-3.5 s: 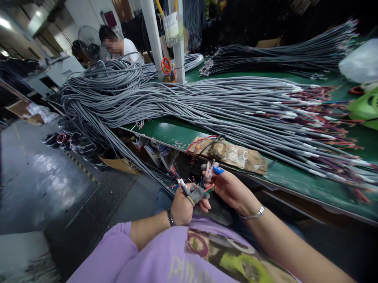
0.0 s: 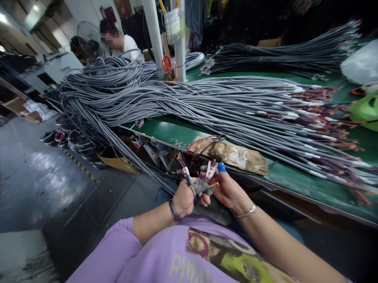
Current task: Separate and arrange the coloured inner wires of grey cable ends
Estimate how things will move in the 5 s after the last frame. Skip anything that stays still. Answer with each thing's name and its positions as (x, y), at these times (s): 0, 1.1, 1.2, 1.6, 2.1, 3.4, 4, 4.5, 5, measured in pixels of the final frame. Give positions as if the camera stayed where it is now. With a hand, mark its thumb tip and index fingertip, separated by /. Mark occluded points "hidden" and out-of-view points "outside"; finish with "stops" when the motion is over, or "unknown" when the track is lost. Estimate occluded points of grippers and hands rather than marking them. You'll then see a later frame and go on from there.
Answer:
bunch of grey cables with coloured wire ends: (190, 180) (194, 191) (194, 190) (195, 192) (191, 188) (193, 187) (193, 191) (190, 184) (193, 181)
left hand: (209, 181)/(207, 193) (212, 194)/(208, 204) (212, 194)/(208, 205) (214, 198)/(209, 207) (207, 191)/(206, 202) (212, 193)/(206, 201) (214, 196)/(204, 207) (207, 185)/(208, 195) (211, 182)/(209, 193)
right hand: (221, 163)/(205, 175) (221, 188)/(218, 191) (214, 193)/(213, 196) (202, 188)/(207, 192) (205, 186)/(204, 191) (211, 176)/(208, 182) (204, 188)/(207, 185) (215, 167)/(209, 176) (218, 161)/(205, 171)

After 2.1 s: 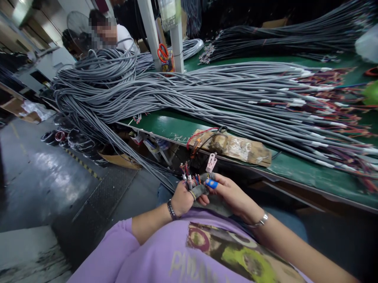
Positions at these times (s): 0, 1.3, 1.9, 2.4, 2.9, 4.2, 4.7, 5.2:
left hand: (208, 185)/(207, 196) (213, 188)/(207, 196) (214, 191)/(205, 202) (208, 179)/(209, 189) (212, 177)/(210, 187) (207, 177)/(209, 186) (209, 174)/(208, 185) (208, 178)/(208, 188)
right hand: (206, 180)/(204, 185) (211, 171)/(209, 176) (204, 182)/(207, 179) (216, 160)/(210, 170) (218, 155)/(206, 165) (216, 159)/(210, 166) unknown

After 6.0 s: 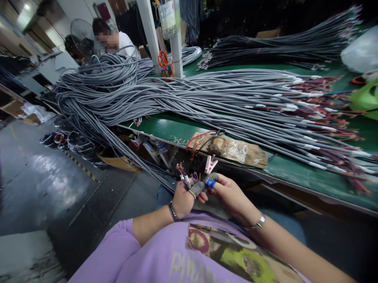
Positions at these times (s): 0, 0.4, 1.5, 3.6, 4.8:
left hand: (206, 182)/(206, 195) (201, 181)/(203, 190) (206, 182)/(206, 191) (208, 177)/(207, 186) (206, 185)/(208, 180)
right hand: (204, 180)/(208, 186) (215, 170)/(214, 175) (215, 174)/(208, 182) (220, 158)/(206, 167) (213, 160)/(208, 169)

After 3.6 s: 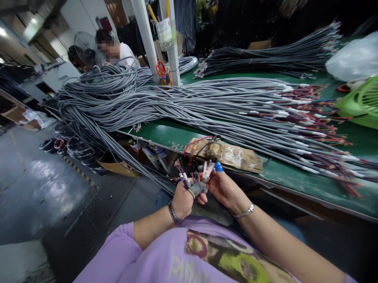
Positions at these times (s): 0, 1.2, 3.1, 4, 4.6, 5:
bunch of grey cables with coloured wire ends: (188, 183) (185, 188) (207, 198) (195, 199) (194, 200) (183, 188)
left hand: (205, 182)/(205, 191) (203, 190)/(206, 185) (223, 213)/(219, 213) (206, 201)/(209, 200) (213, 207)/(204, 217) (199, 187)/(198, 194)

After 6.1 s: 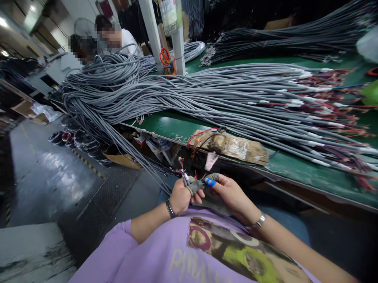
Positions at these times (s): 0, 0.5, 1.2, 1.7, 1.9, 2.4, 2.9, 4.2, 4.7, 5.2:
left hand: (203, 181)/(199, 190) (206, 184)/(201, 195) (206, 183)/(201, 194) (210, 189)/(203, 199) (206, 186)/(201, 197) (206, 184)/(201, 196) (208, 187)/(202, 196) (200, 180)/(196, 188) stops
right hand: (204, 180)/(206, 184) (211, 173)/(215, 180) (202, 180)/(206, 185) (205, 177)/(208, 179) (208, 176)/(209, 175) (202, 182)/(206, 178) (201, 183)/(203, 178) (203, 181)/(203, 182) (203, 183)/(208, 189) (210, 178)/(209, 178)

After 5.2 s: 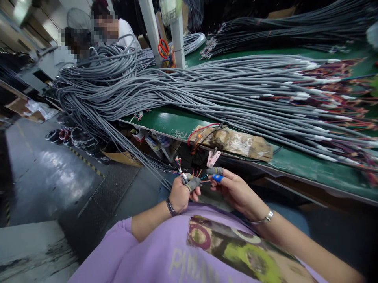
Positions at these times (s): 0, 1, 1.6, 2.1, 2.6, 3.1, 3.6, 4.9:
bunch of grey cables with coloured wire ends: (185, 178) (185, 179) (191, 182) (188, 181) (194, 173) (196, 172) (194, 176) (195, 178)
left hand: (201, 178)/(197, 186) (200, 178)/(197, 186) (207, 183)/(201, 193) (204, 181)/(200, 190) (214, 177)/(208, 184) (215, 175)/(209, 183) (214, 179)/(208, 187) (213, 181)/(207, 189)
right hand: (212, 175)/(210, 175) (207, 181)/(212, 185) (207, 178)/(209, 173) (208, 176)/(211, 173) (219, 148)/(210, 158) (218, 148)/(208, 158) (215, 155)/(212, 161) (215, 176)/(213, 177)

